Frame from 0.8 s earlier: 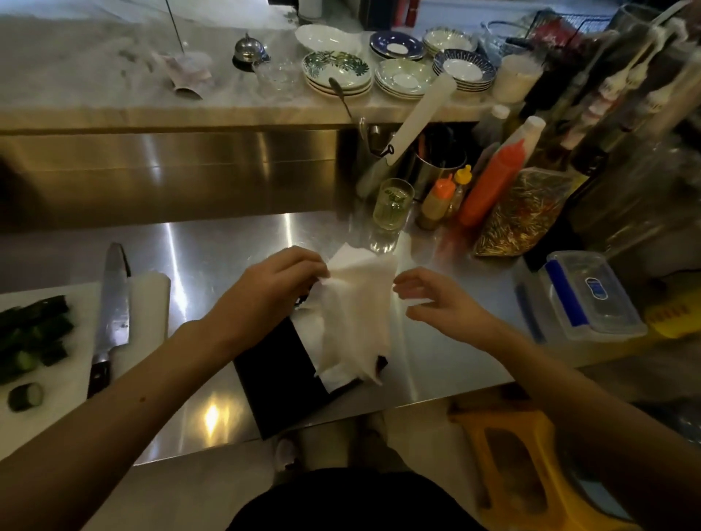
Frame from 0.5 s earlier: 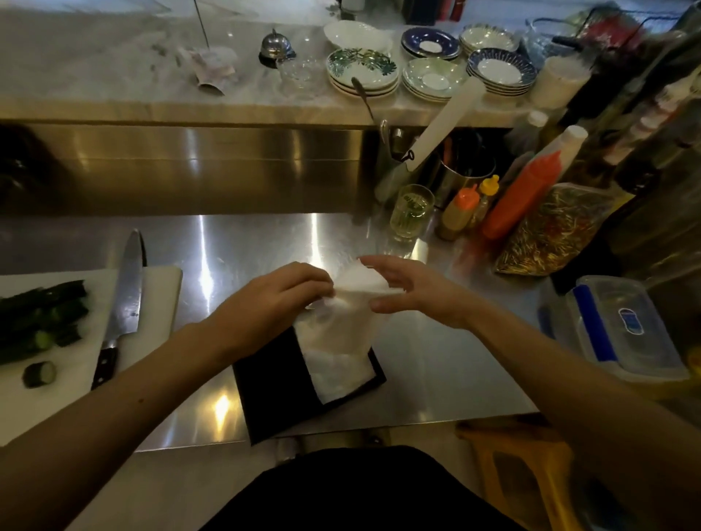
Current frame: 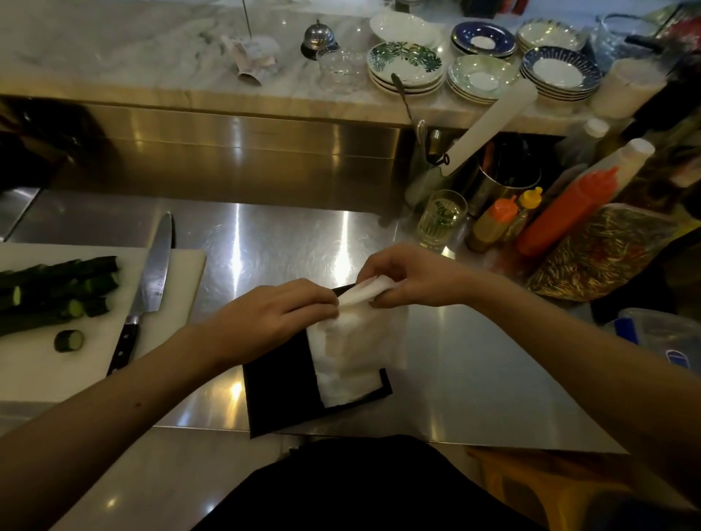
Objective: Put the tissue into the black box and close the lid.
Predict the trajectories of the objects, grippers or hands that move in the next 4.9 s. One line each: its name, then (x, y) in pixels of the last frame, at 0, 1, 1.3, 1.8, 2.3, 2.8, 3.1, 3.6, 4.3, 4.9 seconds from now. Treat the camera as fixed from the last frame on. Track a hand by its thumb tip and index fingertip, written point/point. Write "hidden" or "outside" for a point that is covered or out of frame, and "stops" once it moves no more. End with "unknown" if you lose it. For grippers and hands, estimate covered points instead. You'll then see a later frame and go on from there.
white tissues: hidden hidden hidden hidden (318, 335) (338, 314) (340, 311) (333, 330) (341, 347) (324, 382)
left hand: (322, 319)/(342, 308) (323, 314)/(319, 294) (317, 316)/(317, 302) (311, 328)/(314, 316) (312, 324)/(311, 318) (313, 315)/(310, 292) (335, 346)/(320, 313) (351, 376)/(324, 310) (343, 376)/(328, 317) (255, 358)/(252, 349)
right hand: (373, 301)/(357, 287) (357, 335)/(346, 269) (361, 314)/(354, 299) (368, 316)/(358, 299) (359, 312)/(353, 308) (351, 303)/(347, 299) (346, 330)/(344, 301) (338, 363)/(338, 315) (343, 365)/(336, 315) (369, 332)/(358, 328)

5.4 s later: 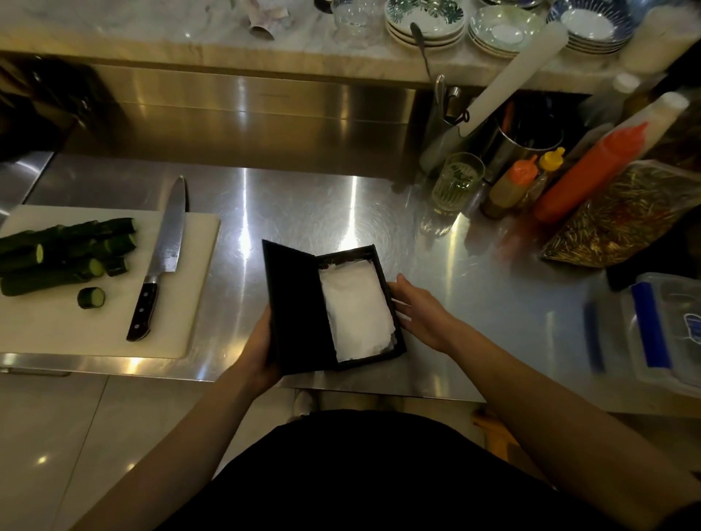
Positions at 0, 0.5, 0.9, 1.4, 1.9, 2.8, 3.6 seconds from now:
white tissues: (357, 310) (357, 310) (357, 310) (357, 310) (357, 310) (330, 289) (309, 287)
black tissue box: (334, 310) (356, 309) (356, 311) (349, 262) (353, 290) (343, 298) (344, 297)
left hand: (285, 295)/(308, 301) (344, 308)/(323, 286) (344, 311)/(325, 294) (290, 253)/(306, 255) (316, 295)/(317, 278) (330, 326)/(317, 300) (330, 325)/(317, 300)
right hand: (395, 277)/(379, 287) (385, 288)/(372, 292) (381, 305)/(375, 295) (399, 262)/(386, 254) (387, 277)/(378, 279) (344, 295)/(349, 292) (357, 284)/(359, 277)

